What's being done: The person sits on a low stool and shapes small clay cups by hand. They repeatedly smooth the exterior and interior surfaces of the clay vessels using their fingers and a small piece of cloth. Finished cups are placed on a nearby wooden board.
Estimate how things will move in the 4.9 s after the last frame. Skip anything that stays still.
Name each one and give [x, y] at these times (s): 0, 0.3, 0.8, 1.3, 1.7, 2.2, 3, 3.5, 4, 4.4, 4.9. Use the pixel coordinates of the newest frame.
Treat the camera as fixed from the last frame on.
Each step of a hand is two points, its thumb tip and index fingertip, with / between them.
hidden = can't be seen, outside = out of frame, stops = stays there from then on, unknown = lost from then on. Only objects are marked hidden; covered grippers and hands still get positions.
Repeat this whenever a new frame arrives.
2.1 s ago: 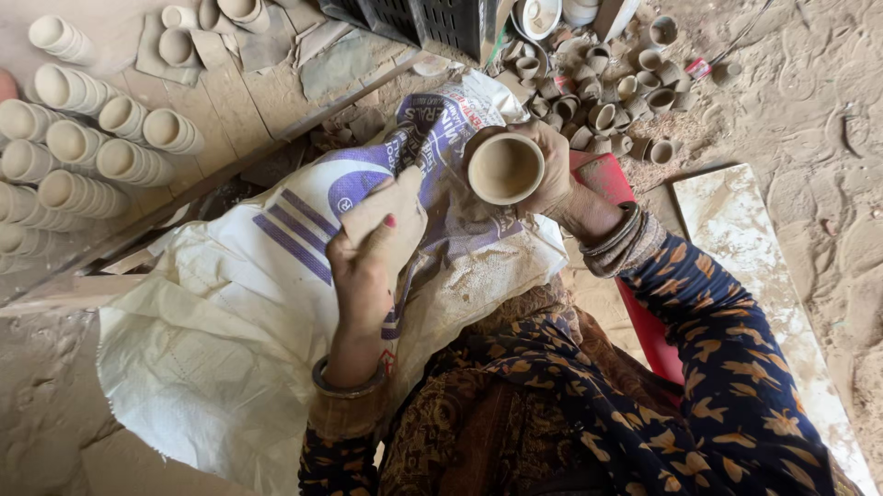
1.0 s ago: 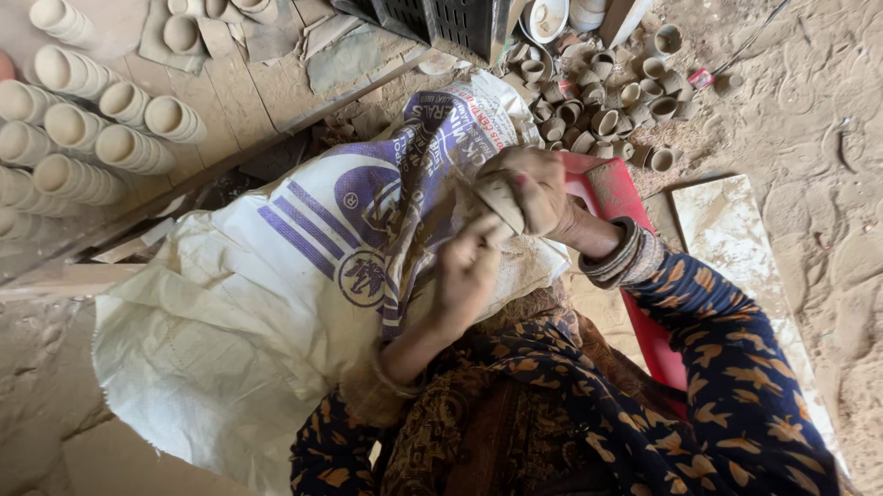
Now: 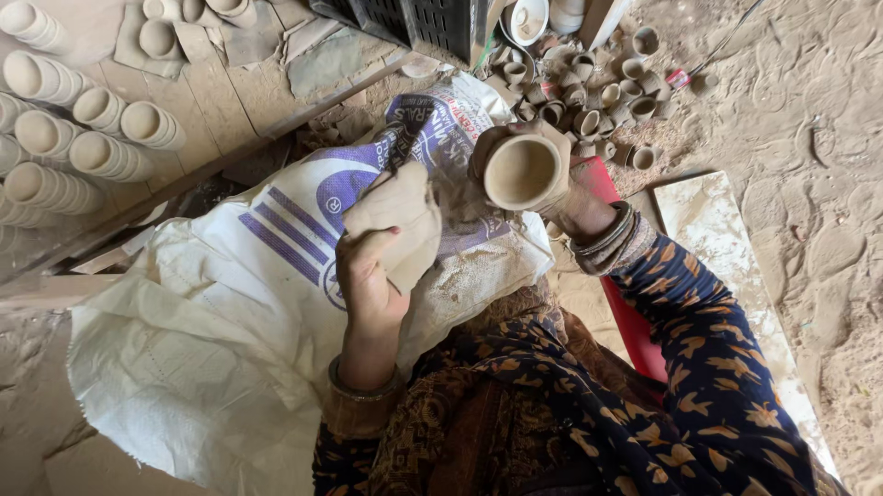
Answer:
small ribbed clay cup: [523, 171] [523, 183] [493, 193] [478, 158] [487, 189] [470, 171] [505, 151] [482, 191] [516, 137] [501, 171] [495, 210]
beige smoothing cloth: [397, 223] [400, 230] [480, 228] [460, 201] [431, 192] [450, 206] [490, 189] [441, 211] [454, 188] [383, 212] [458, 225]
left hand: [392, 237]/[391, 191] [399, 244]/[402, 200] [492, 230]/[495, 215] [497, 214]/[491, 199] [470, 206]/[473, 197] [480, 190]/[480, 182] [509, 208]/[516, 195] [500, 206]/[491, 203] [452, 194]/[458, 172] [399, 219]/[374, 180] [479, 223]/[473, 155]
right hand: [511, 184]/[483, 169] [506, 146]/[485, 191] [500, 167]/[472, 171] [468, 171]/[467, 145] [478, 161]/[462, 160] [478, 150]/[460, 162] [498, 158]/[505, 128] [482, 175]/[467, 161] [492, 170]/[493, 118] [508, 145]/[487, 141] [479, 206]/[474, 196]

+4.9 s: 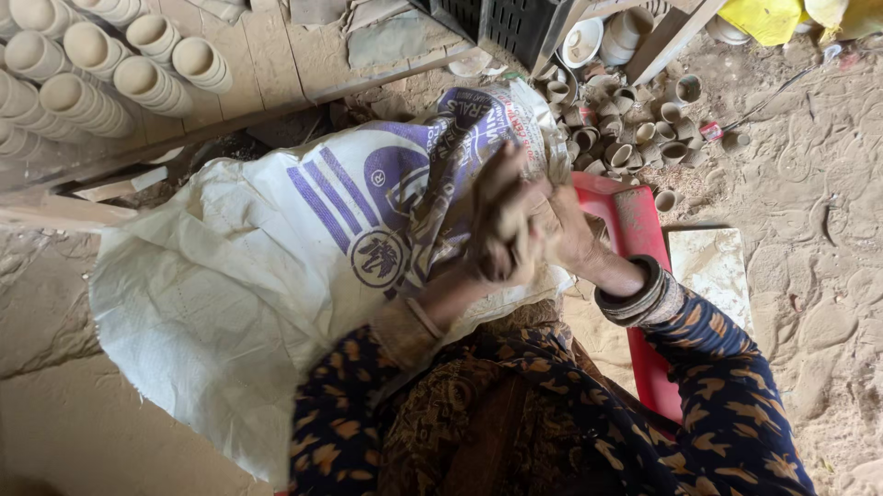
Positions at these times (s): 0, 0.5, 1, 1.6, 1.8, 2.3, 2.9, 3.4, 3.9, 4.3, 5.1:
small ribbed clay cup: [535, 214] [546, 199] [558, 183] [514, 187] [565, 129] [567, 170] [546, 163] [551, 179] [543, 177] stops
beige smoothing cloth: [517, 214] [506, 206] [456, 168] [475, 184] [428, 168] [434, 168] [450, 183] [479, 200] [520, 213] [517, 201] [474, 178]
left hand: [541, 215]/[548, 150] [580, 256]/[578, 215] [435, 129]/[456, 121] [450, 153]/[476, 141] [426, 131]/[455, 145] [410, 155]/[419, 126] [415, 166]/[431, 152] [538, 215]/[539, 195] [537, 218]/[545, 193] [532, 203]/[546, 176] [533, 206]/[541, 178]
right hand: [522, 206]/[517, 197] [536, 211]/[523, 211] [570, 164]/[560, 150] [527, 188]/[528, 144] [536, 158]/[556, 117] [592, 130]/[535, 145] [591, 123]/[530, 136] [574, 131]/[535, 144] [544, 156]/[528, 156] [535, 161]/[533, 150] [543, 153]/[527, 147]

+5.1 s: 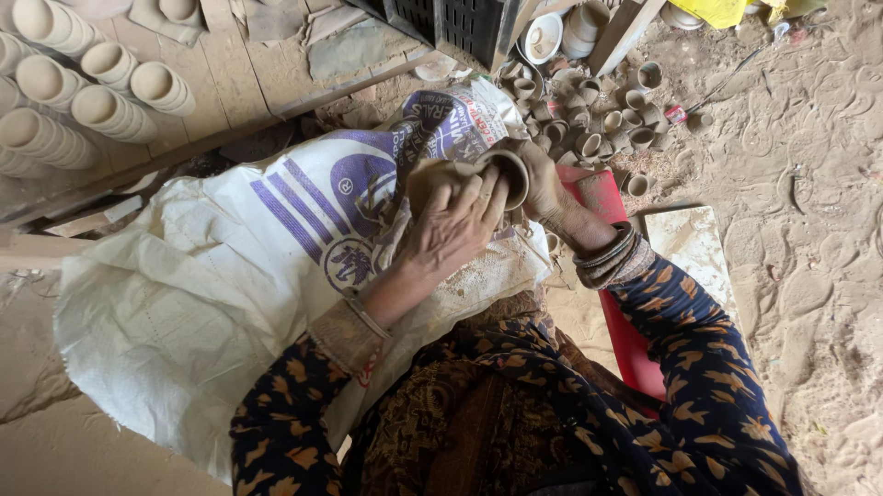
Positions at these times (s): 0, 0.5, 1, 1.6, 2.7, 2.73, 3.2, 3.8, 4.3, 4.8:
small ribbed clay cup: [505, 179] [503, 181] [519, 167] [504, 194] [510, 173] [511, 169] [516, 192] [490, 158] [508, 177] [505, 181]
beige smoothing cloth: [440, 186] [440, 185] [419, 201] [443, 221] [495, 205] [495, 202] [411, 216] [419, 217] [430, 203] [493, 217]
left hand: [501, 208]/[504, 179] [492, 204]/[497, 178] [427, 215]/[428, 176] [509, 234]/[507, 206] [507, 206]/[508, 188] [505, 208]/[508, 189] [410, 220]/[409, 175] [415, 224]/[414, 181] [480, 204]/[482, 188] [507, 213]/[502, 188]
right hand: [504, 155]/[489, 151] [502, 161]/[490, 159] [547, 123]/[497, 142] [507, 169]/[480, 180] [517, 150]/[500, 159] [521, 147]/[500, 158] [523, 152]/[494, 168] [522, 132]/[486, 138] [524, 130]/[490, 157] [503, 159]/[492, 153]

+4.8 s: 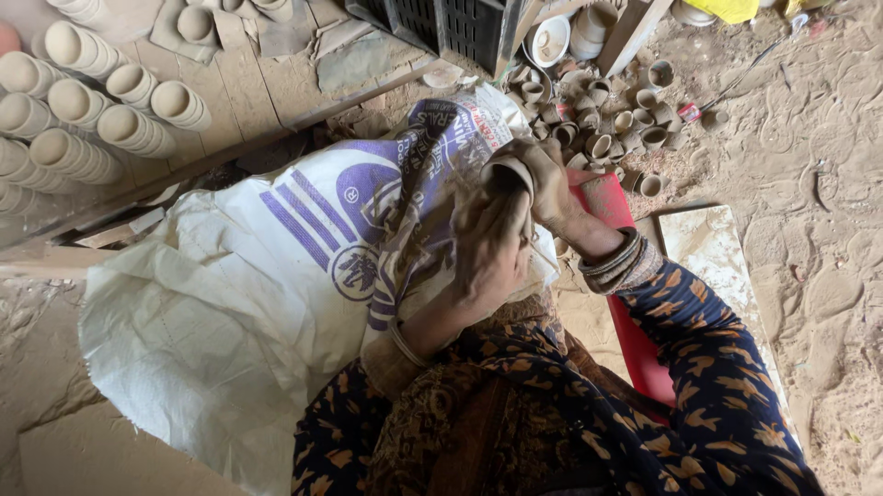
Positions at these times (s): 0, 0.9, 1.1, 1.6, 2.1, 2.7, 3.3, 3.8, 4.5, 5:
small ribbed clay cup: [509, 178] [516, 166] [502, 169] [511, 189] [510, 180] [541, 161] [511, 145] [473, 201] [545, 175] [538, 178]
beige smoothing cloth: [497, 214] [503, 203] [490, 204] [473, 209] [498, 207] [525, 200] [382, 187] [443, 191] [394, 145] [406, 197]
left hand: [511, 209]/[506, 184] [519, 204]/[517, 192] [510, 199]/[506, 187] [520, 213]/[510, 185] [523, 207]/[518, 203] [534, 213]/[538, 198] [382, 180]/[381, 137] [423, 188]/[440, 146] [352, 161]/[382, 122] [386, 193]/[384, 163]
right hand: [507, 156]/[496, 150] [525, 151]/[514, 143] [520, 147]/[501, 152] [504, 164]/[500, 155] [522, 171]/[508, 163] [540, 160]/[527, 143] [506, 175]/[510, 137] [470, 232]/[469, 176] [554, 119]/[507, 153] [564, 121]/[515, 142]

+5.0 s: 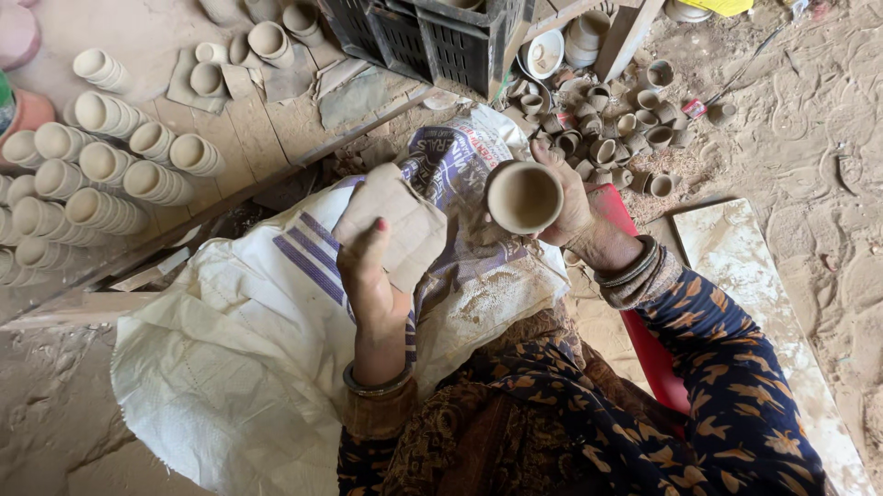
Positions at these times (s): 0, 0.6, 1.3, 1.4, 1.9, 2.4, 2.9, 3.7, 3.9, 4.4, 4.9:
small ribbed clay cup: [524, 197] [505, 208] [503, 209] [503, 215] [503, 220] [503, 224] [527, 183] [501, 156] [486, 170] [471, 209] [481, 229]
beige smoothing cloth: [396, 227] [443, 227] [447, 231] [453, 233] [462, 235] [481, 240] [392, 223] [429, 219] [429, 222] [438, 209] [437, 210]
left hand: [376, 226]/[373, 197] [505, 238]/[506, 212] [501, 240]/[509, 218] [493, 247]/[510, 230] [494, 249]/[509, 234] [485, 248]/[514, 239] [395, 227]/[389, 186] [419, 216]/[418, 212] [410, 216]/[416, 201] [438, 222]/[448, 189] [449, 217]/[437, 178]
right hand: [544, 141]/[499, 165] [515, 164]/[489, 181] [503, 185]/[490, 185] [498, 200]/[489, 188] [501, 192]/[490, 199] [496, 200]/[487, 194] [546, 145]/[493, 151] [533, 139]/[488, 153] [523, 162]/[486, 163] [487, 229]/[476, 210] [494, 246]/[476, 236]

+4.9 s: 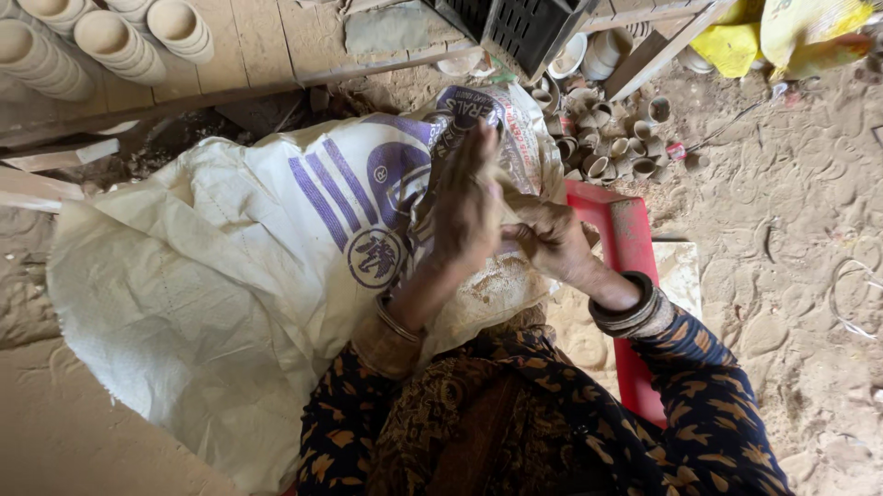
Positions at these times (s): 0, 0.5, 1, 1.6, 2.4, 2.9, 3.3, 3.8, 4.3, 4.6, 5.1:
small ribbed clay cup: [508, 207] [489, 208] [506, 203] [528, 205] [509, 228] [491, 248] [527, 210] [498, 220] [565, 149] [573, 148] [480, 136]
beige smoothing cloth: [487, 172] [489, 172] [494, 179] [517, 205] [487, 196] [522, 216] [515, 201] [494, 181] [469, 18] outside [335, 177]
left hand: [498, 184]/[500, 138] [455, 181]/[486, 178] [505, 207]/[500, 142] [502, 196]/[495, 140] [496, 199]/[507, 144] [461, 203]/[517, 195] [488, 204]/[510, 187] [478, 186]/[506, 154] outside outside [345, 189]/[341, 193]
right hand: [514, 227]/[501, 212] [494, 247]/[488, 224] [512, 237]/[498, 228] [518, 228]/[503, 218] [509, 239]/[485, 234] [499, 271]/[484, 264] [515, 222]/[503, 208] [515, 238]/[500, 233] [602, 148]/[569, 123] [593, 151]/[559, 133] [501, 137]/[496, 122]

